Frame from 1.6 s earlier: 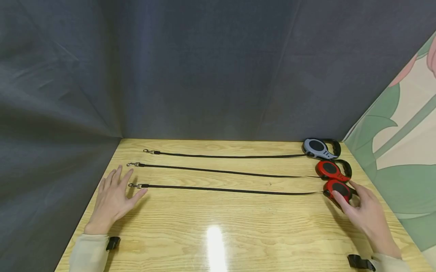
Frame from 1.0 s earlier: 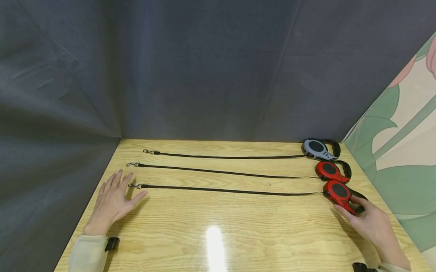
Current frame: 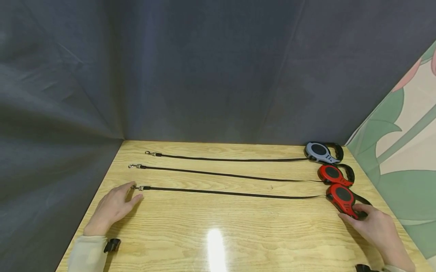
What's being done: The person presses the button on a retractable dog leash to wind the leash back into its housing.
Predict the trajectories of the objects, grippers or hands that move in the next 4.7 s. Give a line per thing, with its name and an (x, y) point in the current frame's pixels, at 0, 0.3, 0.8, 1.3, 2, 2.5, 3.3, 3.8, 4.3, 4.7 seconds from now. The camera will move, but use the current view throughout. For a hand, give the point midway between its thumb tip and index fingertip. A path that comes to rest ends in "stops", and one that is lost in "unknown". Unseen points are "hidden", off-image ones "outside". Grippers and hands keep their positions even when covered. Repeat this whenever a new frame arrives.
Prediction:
left hand: (144, 188) (145, 188) (142, 192) (141, 197) (138, 199) (138, 191) (135, 185) stops
right hand: (352, 211) (352, 212) (352, 211) (352, 211) (356, 205) (360, 200) (361, 195) (357, 192) (358, 198) (357, 198)

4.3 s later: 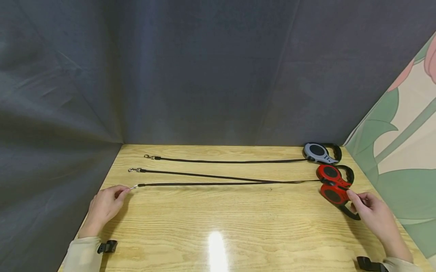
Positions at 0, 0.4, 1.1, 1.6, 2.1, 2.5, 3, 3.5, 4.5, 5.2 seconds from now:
red retractable dog leash: (337, 196) (336, 197) (341, 195) (349, 191) (351, 191) (350, 192) (348, 193) (349, 193) (336, 189) (327, 187)
left hand: (134, 190) (134, 191) (130, 189) (123, 185) (121, 182) (117, 182) (111, 182) (106, 181) (114, 182) (119, 182)
right hand: (356, 198) (356, 197) (358, 194) (374, 192) (375, 193) (372, 193) (369, 193) (374, 193) (358, 186) (349, 184)

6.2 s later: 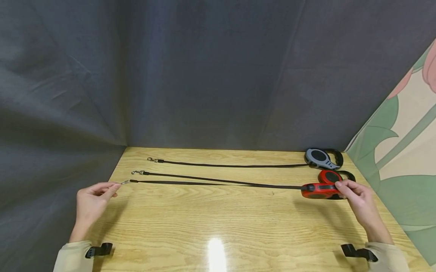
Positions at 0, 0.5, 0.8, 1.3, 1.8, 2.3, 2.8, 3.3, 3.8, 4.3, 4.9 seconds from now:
red retractable dog leash: (321, 191) (320, 190) (318, 191) (312, 190) (308, 189) (306, 188) (303, 188) (301, 188) (299, 185) (296, 184) (289, 183)
left hand: (123, 185) (128, 187) (131, 186) (138, 188) (146, 193) (149, 193) (152, 191) (152, 189) (148, 184) (151, 184) (154, 183)
right hand: (343, 190) (341, 189) (338, 189) (331, 188) (326, 187) (324, 185) (320, 186) (317, 186) (318, 184) (314, 183) (308, 181)

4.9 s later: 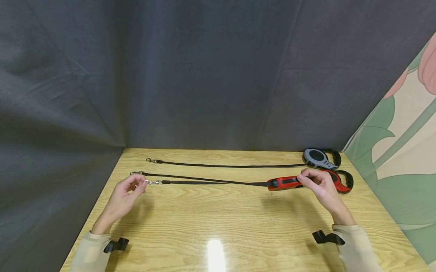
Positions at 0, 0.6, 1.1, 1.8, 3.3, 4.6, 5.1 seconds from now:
red retractable dog leash: (286, 183) (281, 183) (275, 183) (272, 185) (259, 186) (251, 186) (245, 186)
left hand: (152, 184) (158, 184) (159, 185) (163, 186) (172, 188) (179, 187) (181, 187)
right hand: (304, 181) (299, 181) (293, 181) (290, 182) (276, 183) (268, 183) (263, 184)

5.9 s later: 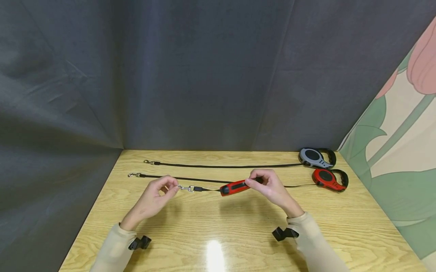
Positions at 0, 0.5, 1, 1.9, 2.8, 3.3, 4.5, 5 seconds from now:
red retractable dog leash: (236, 187) (234, 188) (232, 189) (228, 191) (226, 192) (227, 192) (223, 192) (221, 195)
left hand: (182, 188) (185, 191) (187, 193) (190, 195) (193, 196) (195, 197) (217, 201) (220, 195)
right hand: (253, 185) (251, 186) (250, 186) (245, 188) (243, 189) (243, 188) (237, 188) (235, 189)

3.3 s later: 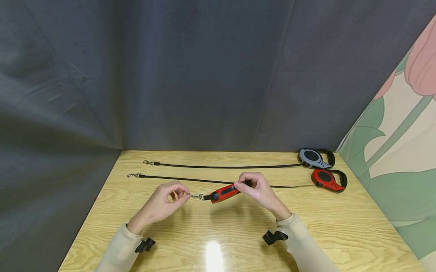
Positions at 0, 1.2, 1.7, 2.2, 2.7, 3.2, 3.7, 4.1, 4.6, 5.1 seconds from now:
red retractable dog leash: (226, 193) (223, 192) (220, 195) (220, 196) (215, 190) (209, 190) (200, 198) (197, 206) (196, 210) (196, 211)
left hand: (194, 197) (217, 201) (219, 196) (217, 199) (212, 195) (207, 196) (200, 202) (195, 213) (192, 217) (191, 217)
right hand: (243, 188) (237, 188) (234, 190) (234, 189) (228, 185) (221, 189) (209, 198) (206, 206) (206, 210) (207, 209)

